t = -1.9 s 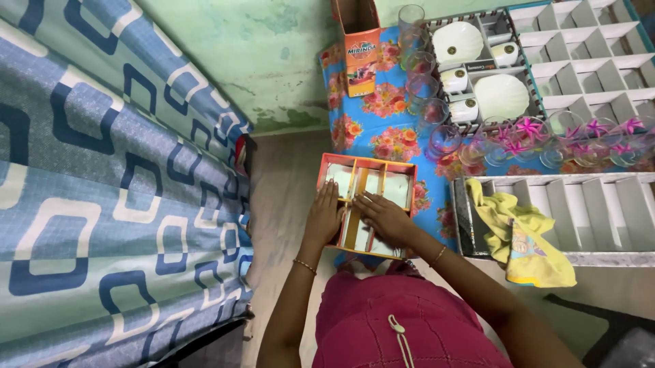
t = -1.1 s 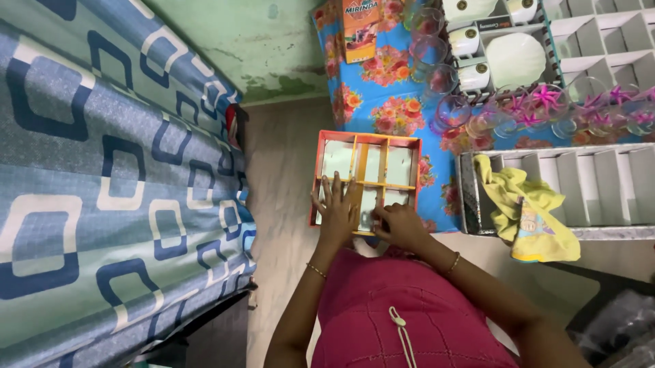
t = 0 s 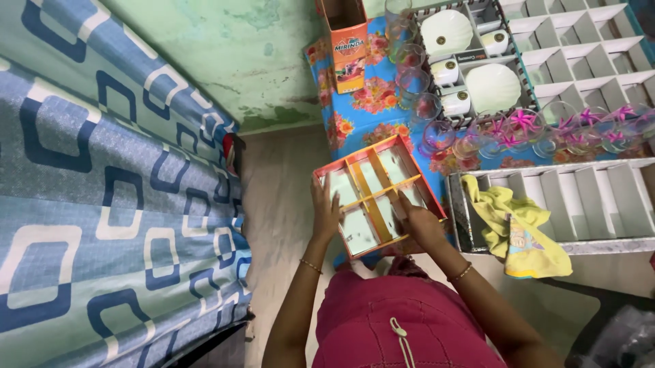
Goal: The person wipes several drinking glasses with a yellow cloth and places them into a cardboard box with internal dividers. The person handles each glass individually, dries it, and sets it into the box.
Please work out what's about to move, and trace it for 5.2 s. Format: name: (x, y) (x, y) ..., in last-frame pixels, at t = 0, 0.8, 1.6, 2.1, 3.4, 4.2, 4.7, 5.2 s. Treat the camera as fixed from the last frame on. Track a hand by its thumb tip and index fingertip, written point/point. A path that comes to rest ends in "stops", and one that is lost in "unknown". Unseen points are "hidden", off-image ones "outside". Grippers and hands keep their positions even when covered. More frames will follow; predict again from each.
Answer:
orange cardboard box with dividers: (378, 197) (370, 195) (371, 197) (364, 197) (373, 194) (376, 195) (360, 187) (350, 198)
yellow cloth: (514, 229) (514, 229) (514, 229) (514, 229) (500, 235) (384, 245) (498, 214) (418, 131)
left hand: (337, 193)/(322, 172) (353, 181)/(351, 167) (371, 214)/(348, 184) (358, 189)/(343, 163) (340, 207)/(311, 198) (339, 210)/(327, 204) (318, 202)/(326, 204) (299, 203)/(323, 197)
right hand: (404, 222)/(400, 189) (375, 171)/(374, 145) (372, 200)/(372, 166) (362, 184)/(357, 157) (501, 231)/(498, 206) (379, 225)/(381, 217) (495, 190)/(480, 181) (409, 143)/(402, 135)

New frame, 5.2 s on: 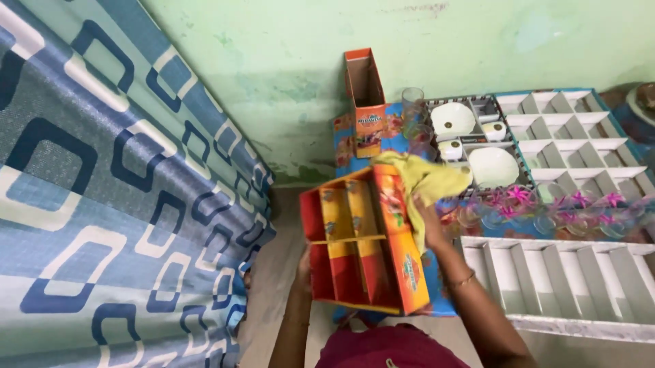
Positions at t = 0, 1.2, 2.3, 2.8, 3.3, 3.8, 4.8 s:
orange cardboard box with dividers: (360, 240) (387, 235) (401, 232) stops
yellow cloth: (425, 186) (529, 284) (507, 278) (517, 278) (527, 273) (472, 269) (440, 288)
drinking glass with purple base: (444, 206) (444, 206) (444, 206) (444, 206) (415, 237) (417, 259) (403, 245)
left hand: (313, 240)/(335, 238) (338, 239)/(356, 237) (434, 228)/(437, 205) (465, 205)/(467, 199) (408, 234)/(424, 231) (458, 281)/(459, 261) (437, 248)/(441, 259)
right hand: (418, 198)/(413, 192) (540, 283)/(548, 260) (504, 261)/(500, 261) (513, 280)/(509, 272) (561, 273)/(539, 255) (468, 241)/(452, 239) (421, 242)/(424, 240)

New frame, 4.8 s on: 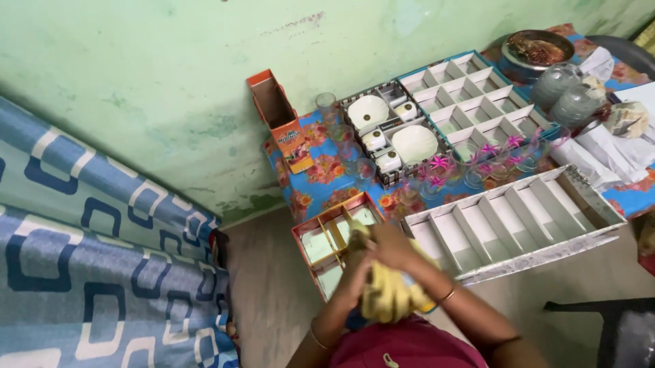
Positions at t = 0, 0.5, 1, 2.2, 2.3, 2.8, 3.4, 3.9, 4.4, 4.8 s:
yellow cloth: (389, 286) (365, 271) (360, 261) (404, 238) (395, 239) (381, 258) (360, 252) (366, 247) (417, 251) (388, 253)
drinking glass with purple base: (356, 251) (347, 247) hidden (383, 246) (374, 254) (368, 230) (325, 205) (337, 196) (306, 202) (355, 219)
left hand: (377, 249)/(385, 256) (379, 257)/(370, 255) (350, 234)/(359, 233) (406, 305)/(392, 248) (405, 305)/(388, 246) (391, 270)/(378, 230) (340, 231)/(343, 213) (348, 231)/(347, 200) (321, 235)/(301, 201) (371, 254)/(356, 206)
right hand: (365, 246)/(368, 242) (373, 269)/(364, 251) (353, 257)/(349, 236) (441, 217)/(409, 179) (408, 207)/(378, 190) (402, 224)/(399, 183) (371, 226)/(373, 203) (375, 229)/(365, 231) (447, 216)/(440, 215) (402, 223)/(392, 200)

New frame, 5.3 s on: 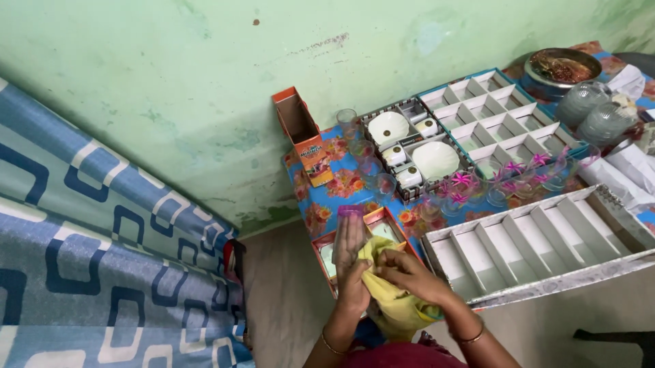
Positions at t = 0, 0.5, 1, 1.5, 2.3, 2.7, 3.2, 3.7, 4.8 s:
yellow cloth: (394, 291) (381, 268) (434, 285) (426, 299) (424, 280) (428, 261) (425, 265) (403, 288) (439, 287)
drinking glass with purple base: (351, 233) (427, 274) (376, 270) (385, 274) (389, 272) (386, 269) (382, 265) hidden (412, 278)
left hand: (368, 262)/(345, 215) (428, 318)/(423, 263) (347, 258)/(383, 261) (421, 312)/(395, 292) (412, 282)/(411, 273) (406, 280)/(399, 264) (399, 281)/(390, 265) (416, 295)/(398, 285) (428, 304)/(432, 283)
right hand: (380, 272)/(381, 274) (389, 297)/(374, 288) (393, 307)/(394, 279) (412, 313)/(377, 265) (400, 290)/(397, 255) (404, 272)/(419, 242) (404, 283)/(410, 254) (390, 301)/(377, 269) (436, 304)/(417, 258)

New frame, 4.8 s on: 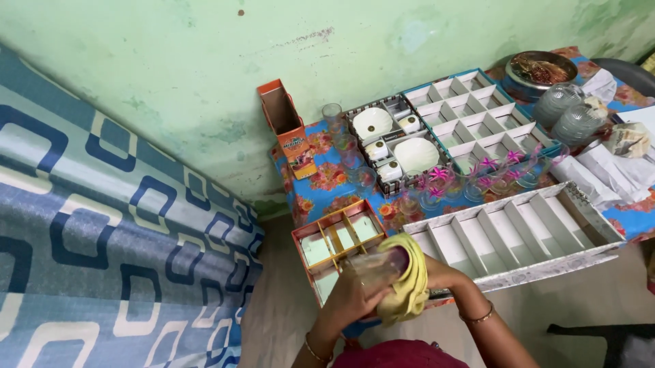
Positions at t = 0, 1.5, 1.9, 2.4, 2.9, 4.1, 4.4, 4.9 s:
yellow cloth: (407, 278) (395, 285) (407, 284) (407, 266) (397, 273) (377, 298) (391, 266) (381, 310)
drinking glass with purple base: (377, 269) (350, 255) (373, 271) (391, 224) (373, 244) (355, 268) (364, 245) (364, 266)
left hand: (392, 294)/(396, 273) (382, 276)/(342, 232) (390, 296)/(381, 249) (389, 259)/(384, 223) (378, 221)/(373, 217) (350, 278)/(374, 253) (373, 246)/(364, 231) (369, 274)/(381, 251)
right hand: (403, 294)/(388, 250) (381, 267)/(378, 250) (388, 285)/(382, 275) (401, 256)/(392, 238) (372, 261)/(365, 235) (351, 261)/(356, 248) (362, 264)/(355, 246) (374, 270)/(365, 249)

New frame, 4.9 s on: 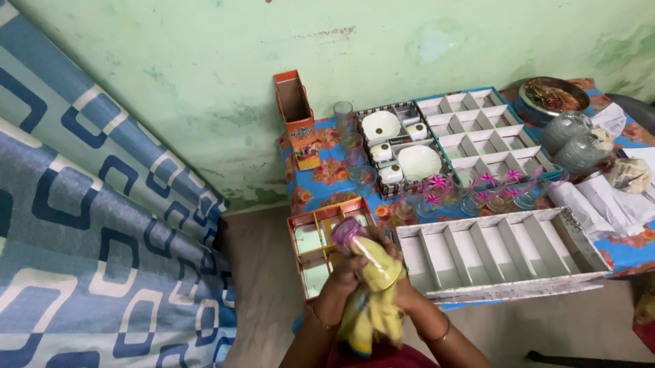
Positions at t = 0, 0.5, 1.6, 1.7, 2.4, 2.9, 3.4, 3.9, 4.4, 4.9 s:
yellow cloth: (374, 302) (399, 295) (423, 277) (443, 260) (399, 263) (396, 257) (397, 255) (385, 265) (398, 271) (395, 280)
drinking glass with purple base: (364, 254) (385, 245) (344, 241) (358, 244) (354, 238) (363, 235) (368, 234) (357, 253) (379, 240) (366, 254)
left hand: (369, 261)/(382, 241) (376, 248)/(383, 193) (335, 234)/(351, 226) (353, 234)/(367, 217) (346, 226)/(363, 207) (369, 224)/(386, 214) (365, 227)/(366, 201) (343, 223)/(339, 218) (364, 228)/(359, 202) (362, 240)/(354, 225)
right hand: (371, 262)/(365, 241) (375, 252)/(373, 230) (417, 288)/(410, 254) (404, 286)/(400, 248) (375, 283)/(384, 252) (389, 264)/(392, 253) (392, 247)/(394, 230) (376, 262)/(380, 247) (399, 261)/(405, 242) (396, 274)/(396, 260)

